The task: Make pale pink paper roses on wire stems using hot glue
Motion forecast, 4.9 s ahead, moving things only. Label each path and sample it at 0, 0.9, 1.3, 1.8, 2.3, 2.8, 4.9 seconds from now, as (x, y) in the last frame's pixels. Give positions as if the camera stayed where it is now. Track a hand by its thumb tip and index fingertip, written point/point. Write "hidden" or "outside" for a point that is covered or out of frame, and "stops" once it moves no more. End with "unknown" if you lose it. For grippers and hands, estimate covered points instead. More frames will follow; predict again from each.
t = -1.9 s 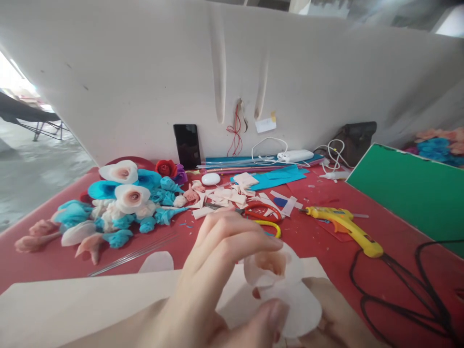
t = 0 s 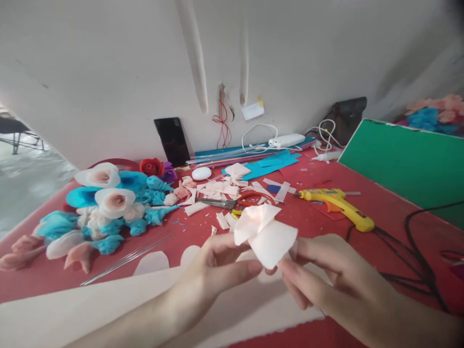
pale pink paper rose in progress: (264, 235) (249, 256) (257, 310) (257, 269) (260, 262) (254, 279) (256, 276)
left hand: (261, 262)/(271, 262) (273, 302)/(277, 251) (258, 246)/(278, 273) (268, 281)/(275, 249) (231, 268)/(274, 241) (215, 283)/(275, 243) (270, 309)/(277, 230)
right hand: (272, 264)/(282, 295) (268, 280)/(262, 317) (287, 312)/(304, 336) (273, 276)/(286, 300) (273, 277)/(306, 306) (291, 300)/(301, 313) (287, 295)/(284, 315)

